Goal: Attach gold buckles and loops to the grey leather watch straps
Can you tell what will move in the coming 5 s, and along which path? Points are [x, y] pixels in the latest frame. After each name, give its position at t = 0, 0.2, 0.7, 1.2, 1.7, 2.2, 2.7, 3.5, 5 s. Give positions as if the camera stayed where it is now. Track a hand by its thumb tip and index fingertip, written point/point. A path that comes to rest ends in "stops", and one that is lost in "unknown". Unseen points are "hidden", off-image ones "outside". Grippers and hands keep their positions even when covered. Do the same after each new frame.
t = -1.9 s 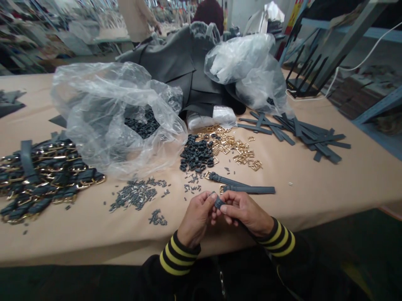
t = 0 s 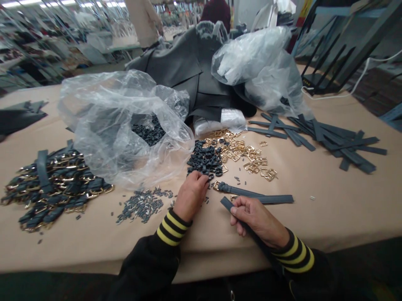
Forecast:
grey leather strap: [244, 223] [246, 224] [242, 216] [248, 227] [236, 220] [253, 199] [268, 195] [256, 223] [252, 225]
small grey leather loop: hidden hidden [217, 201] [233, 221] [241, 209] [249, 198] hidden hidden hidden
gold buckle: hidden hidden hidden hidden hidden hidden hidden [234, 195] [234, 220]
left hand: [206, 183]/[209, 183] [207, 183]/[209, 185] [217, 200]/[215, 202] [234, 220]/[231, 222] [242, 219]/[239, 225] [242, 186]/[242, 198] [225, 166]/[227, 169] [235, 196]/[233, 195] [233, 215]/[236, 218]
right hand: [231, 208]/[234, 212] [231, 208]/[234, 212] [232, 209]/[233, 213] [244, 226]/[247, 233] [235, 218]/[233, 207] [253, 200]/[255, 206] [261, 188]/[262, 194] [244, 208]/[242, 211] [241, 221]/[238, 223]

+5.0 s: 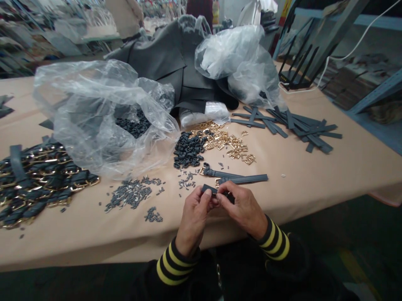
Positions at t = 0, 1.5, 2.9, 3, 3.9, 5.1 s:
grey leather strap: [229, 197] [228, 214] [222, 207] [223, 215] [218, 207] [196, 187]
gold buckle: [214, 195] [216, 205] [221, 199] [222, 201] [211, 202] hidden
left hand: [213, 190]/[216, 193] [211, 192]/[212, 198] [219, 202]/[219, 201] [221, 207]/[222, 202] [213, 203]/[211, 207] [189, 186]/[189, 192]
right hand: [220, 195]/[218, 197] [219, 204]/[217, 202] [218, 205]/[221, 196] [221, 208]/[220, 198] [215, 218]/[218, 209] [196, 192]/[194, 189]

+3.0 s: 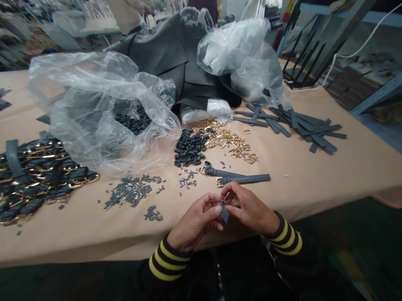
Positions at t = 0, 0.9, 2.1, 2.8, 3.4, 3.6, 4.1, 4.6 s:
grey leather strap: [225, 215] [220, 207] [197, 186] [203, 177] [213, 177] [213, 181] [218, 181] [220, 187]
small grey leather loop: hidden hidden hidden hidden [209, 188] [211, 190] [210, 193] [211, 200]
gold buckle: [224, 201] [213, 202] hidden hidden hidden hidden hidden hidden
left hand: [224, 207]/[224, 202] [216, 203]/[213, 207] [191, 185]/[191, 191] [193, 182]/[191, 187] [203, 191]/[201, 193] [206, 193]/[203, 197] [209, 195]/[206, 199] [208, 197]/[211, 201]
right hand: [223, 208]/[222, 198] [218, 218]/[220, 209] [198, 191]/[196, 188] [207, 161]/[207, 162] [210, 184]/[212, 185] [213, 186]/[214, 186] [215, 192]/[212, 191] [213, 199]/[216, 196]

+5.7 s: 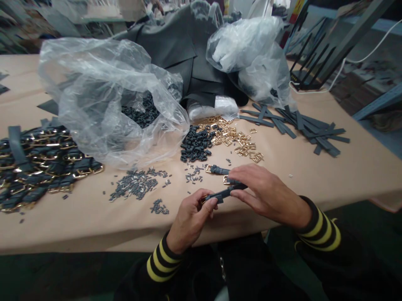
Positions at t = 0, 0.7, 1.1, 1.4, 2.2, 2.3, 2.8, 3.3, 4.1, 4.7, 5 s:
grey leather strap: [229, 191] [227, 204] [233, 203] [224, 197] [230, 171] stops
grey leather strap: hidden hidden hidden hidden [257, 119] [257, 123] [249, 180] [239, 190] [235, 212] [231, 204] [231, 201]
small grey leather loop: [225, 194] [223, 204] [226, 205] [223, 196] [217, 176] stops
gold buckle: [205, 199] [208, 204] hidden hidden hidden [210, 177] stops
left hand: [216, 199]/[217, 203] [219, 203]/[218, 209] [223, 204]/[226, 207] [226, 196]/[230, 188] [212, 175]/[214, 166] [216, 177]/[218, 169] [228, 189]/[226, 193] [221, 192]/[219, 197] [211, 188]/[212, 203] [223, 203]/[226, 204] [199, 186]/[206, 183]
right hand: [234, 193]/[230, 185] [228, 207]/[236, 216] [230, 206]/[236, 214] [228, 199]/[227, 203] [262, 124]/[263, 127] [260, 133]/[262, 138] [241, 191]/[241, 198] [236, 195]/[231, 190] [226, 205]/[222, 210] [226, 209]/[224, 211] [227, 201]/[227, 205]

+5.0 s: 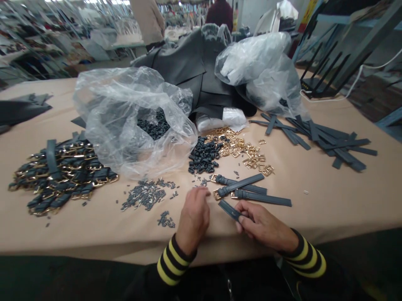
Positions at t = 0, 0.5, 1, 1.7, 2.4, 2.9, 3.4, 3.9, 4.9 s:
grey leather strap: [240, 219] [239, 211] [239, 210] [242, 219] [243, 223] [240, 217] [235, 213] [236, 213] [230, 207]
small grey leather loop: hidden [193, 169] [212, 193] [221, 206] [224, 208] [226, 206] [226, 205] [226, 205] [232, 209]
left hand: [207, 201]/[213, 197] [192, 174]/[194, 174] [211, 198]/[207, 197] [221, 207]/[219, 208] [223, 212]/[221, 208] [224, 206]/[223, 200] [224, 205]/[221, 203] [226, 208]/[223, 210] [220, 196]/[221, 207]
right hand: [236, 219]/[236, 223] [232, 209]/[236, 218] [230, 204]/[229, 213] [235, 217]/[238, 229] [237, 221]/[246, 237] [231, 213]/[232, 225] [231, 210]/[230, 221] [231, 209]/[224, 213] [232, 210]/[230, 218]

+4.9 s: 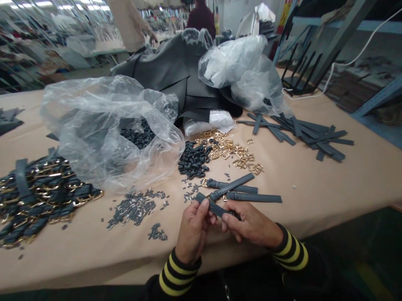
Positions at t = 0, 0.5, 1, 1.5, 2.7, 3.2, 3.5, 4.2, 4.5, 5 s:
grey leather strap: [221, 212] [254, 179] [259, 183] [240, 199] [235, 215] [235, 213] [236, 227] [238, 221] stops
small grey leather loop: [224, 214] [250, 174] [254, 176] hidden hidden hidden hidden hidden hidden hidden
gold buckle: hidden hidden hidden hidden [221, 215] [220, 214] [212, 208] [230, 216] [229, 214] [228, 213]
left hand: [210, 202]/[212, 213] [229, 155]/[230, 158] [224, 157]/[226, 157] [231, 192]/[232, 197] [220, 216]/[223, 217] [219, 214]/[220, 210] [211, 207]/[211, 205] [232, 216]/[227, 219] [225, 217]/[225, 216] [227, 218]/[226, 219]
right hand: [223, 215]/[222, 223] [251, 177]/[249, 184] [255, 180]/[255, 188] [228, 198]/[224, 197] [221, 219]/[223, 225] [231, 207]/[228, 210] [234, 226]/[227, 226] [227, 222]/[230, 225] stops

